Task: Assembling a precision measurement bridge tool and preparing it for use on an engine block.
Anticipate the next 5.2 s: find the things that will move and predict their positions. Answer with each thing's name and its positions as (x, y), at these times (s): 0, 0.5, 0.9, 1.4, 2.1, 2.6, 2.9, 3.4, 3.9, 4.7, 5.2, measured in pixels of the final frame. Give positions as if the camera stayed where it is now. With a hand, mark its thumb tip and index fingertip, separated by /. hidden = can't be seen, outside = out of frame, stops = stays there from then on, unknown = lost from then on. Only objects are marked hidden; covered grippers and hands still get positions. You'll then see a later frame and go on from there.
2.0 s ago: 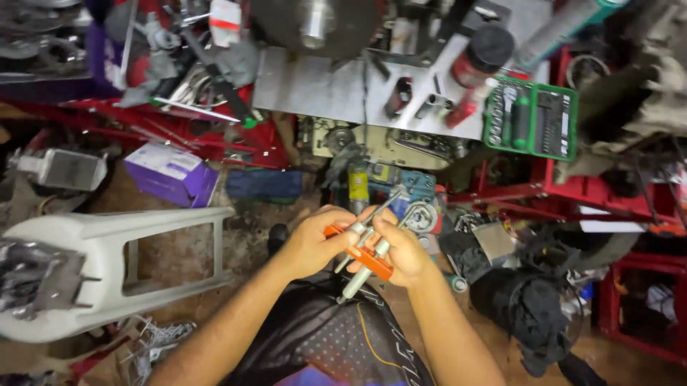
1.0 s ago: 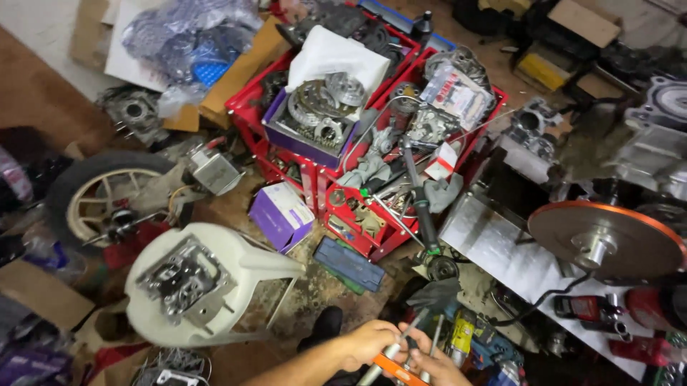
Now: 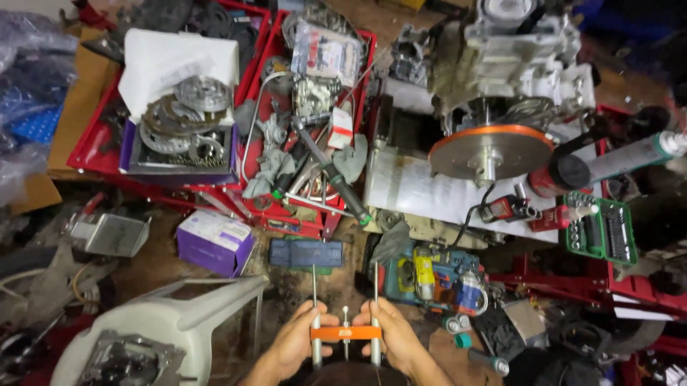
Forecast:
orange bridge tool with silver posts: (346, 333) (353, 327) (374, 303) (386, 313) (321, 265) (305, 271) (330, 261) (367, 251) (364, 261) (354, 276) (349, 275)
small black oil bottle with red label: (502, 209) (502, 209) (502, 209) (502, 209) (502, 209) (502, 209) (502, 209) (509, 214) (568, 236) (433, 200) (425, 201)
left hand: (319, 305)/(327, 313) (322, 312)/(329, 306) (342, 293)/(343, 279) (363, 312)/(344, 287) (289, 266)/(280, 244) (277, 248)/(300, 250) (300, 238)/(337, 222) (337, 236)/(367, 220) (334, 250)/(366, 230) (328, 267)/(364, 249) (324, 268)/(357, 247)
right hand: (371, 302)/(362, 313) (380, 297)/(365, 296) (403, 276)/(388, 271) (406, 294)/(395, 269) (348, 254)/(345, 231) (346, 265)/(336, 249) (367, 272)/(361, 237) (495, 223)/(519, 224) (542, 238)/(584, 234) (450, 208)/(451, 197) (432, 219)/(445, 200)

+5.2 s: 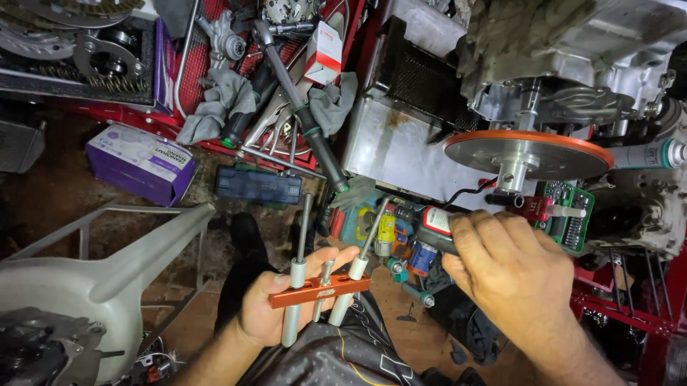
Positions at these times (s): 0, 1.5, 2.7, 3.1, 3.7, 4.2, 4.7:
small black oil bottle with red label: (442, 228) (442, 232) (364, 219) (368, 213) (365, 209) (360, 223) (387, 222)
right hand: (441, 244)/(461, 221) (440, 245)/(457, 226) (377, 229)/(392, 208) (376, 227)/(395, 203) (379, 219)/(391, 200) (370, 232)/(385, 208) (375, 230)/(388, 210)

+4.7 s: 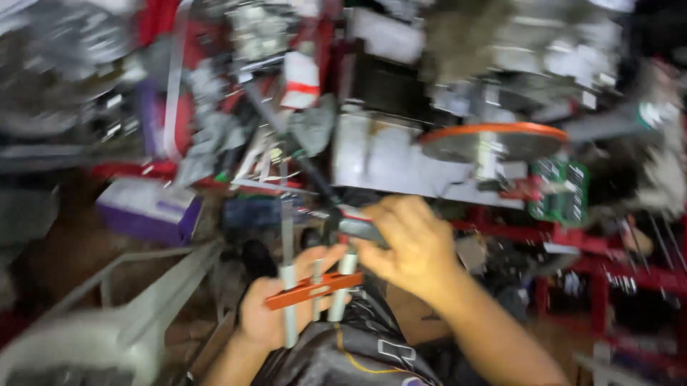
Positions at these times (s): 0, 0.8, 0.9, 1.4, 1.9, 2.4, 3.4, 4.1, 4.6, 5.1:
orange bridge tool with silver posts: (316, 291) (341, 278) (342, 281) (338, 288) (322, 274) (272, 300) (251, 279) outside outside outside
small black oil bottle with red label: (363, 226) (473, 192) (467, 186) (480, 178) stops
left hand: (291, 283)/(328, 250) (308, 266)/(343, 238) (307, 269)/(342, 240) (303, 280)/(337, 249) (302, 277)/(331, 238) (229, 326)/(216, 287) (227, 287)/(221, 274) outside outside outside
right hand: (360, 235)/(369, 214) (463, 194)/(470, 194) (458, 187)/(469, 186) (441, 228)/(464, 229) (342, 294)/(337, 255) (304, 297)/(288, 274) (261, 289)/(276, 286) outside outside outside

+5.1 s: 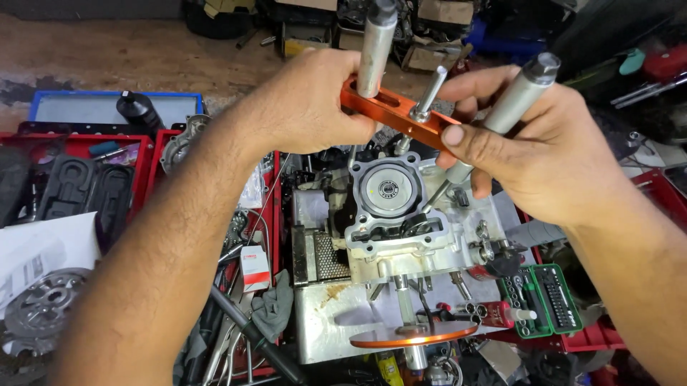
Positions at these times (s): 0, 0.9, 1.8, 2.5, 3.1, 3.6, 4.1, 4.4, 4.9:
orange bridge tool with silver posts: (407, 119) (385, 163) (384, 173) (382, 168) (389, 172) (387, 174) (390, 174) (388, 174) (378, 169)
left hand: (365, 127)/(368, 112) (356, 169)/(356, 161) (345, 119)/(366, 79) (353, 96)/(341, 99) (369, 319)/(369, 285) (424, 345)/(407, 331) (422, 343)/(413, 326) (438, 338)/(417, 327) (351, 91)/(324, 94)
right hand: (449, 140)/(438, 100) (407, 183)/(395, 171) (430, 168)/(441, 130) (432, 173)/(412, 131) (411, 167)/(426, 128) (402, 179)/(429, 119) (418, 172)/(421, 118) (401, 172)/(423, 115) (410, 162)/(423, 121)

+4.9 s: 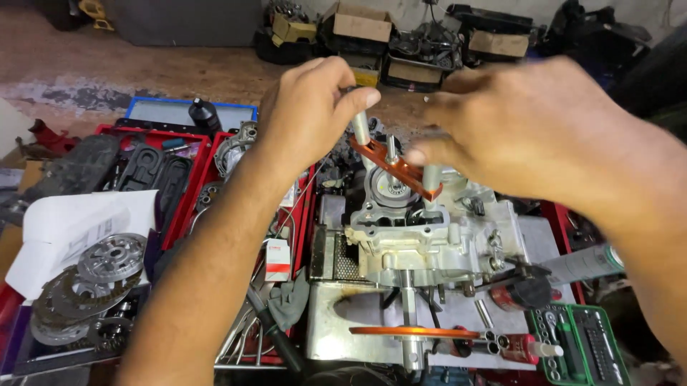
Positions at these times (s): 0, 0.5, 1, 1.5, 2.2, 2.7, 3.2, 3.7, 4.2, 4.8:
left hand: (375, 98)/(352, 99) (372, 101)/(354, 98) (374, 106)/(343, 93) (374, 112)/(356, 106) (361, 114)/(373, 92) (379, 111)/(355, 102) (369, 107)/(363, 103) (357, 110)/(369, 103) (360, 115)/(369, 97) (381, 108)/(364, 99)
right hand: (419, 160)/(437, 126) (432, 164)/(422, 147) (417, 166)/(433, 136) (427, 173)/(440, 139) (412, 173)/(422, 134) (439, 175)/(423, 157) (426, 180)/(435, 158) (417, 173)/(428, 152) (432, 192)/(420, 150) (439, 205)/(436, 186)

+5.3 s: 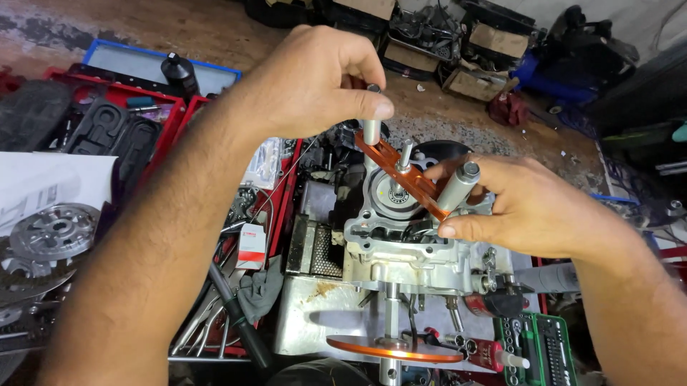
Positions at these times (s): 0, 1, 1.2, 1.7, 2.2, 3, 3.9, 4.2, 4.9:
orange bridge tool with silver posts: (404, 176) (402, 179) (404, 179) (403, 180) (401, 176) (393, 172) (391, 173) (389, 173) (400, 174)
left hand: (390, 113)/(379, 94) (372, 147)/(391, 110) (375, 152)/(391, 114) (379, 152)/(390, 132) (376, 148)/(385, 117) (389, 111)/(368, 89) (384, 108)/(362, 102) (371, 112)/(373, 96) (360, 120)/(351, 113)
right hand: (442, 234)/(434, 196) (473, 189)/(458, 152) (463, 185)/(460, 156) (425, 167)/(410, 157) (423, 168)/(409, 154) (410, 166)/(402, 159) (409, 168)/(398, 165) (404, 166)/(396, 165) (453, 182)/(417, 166)

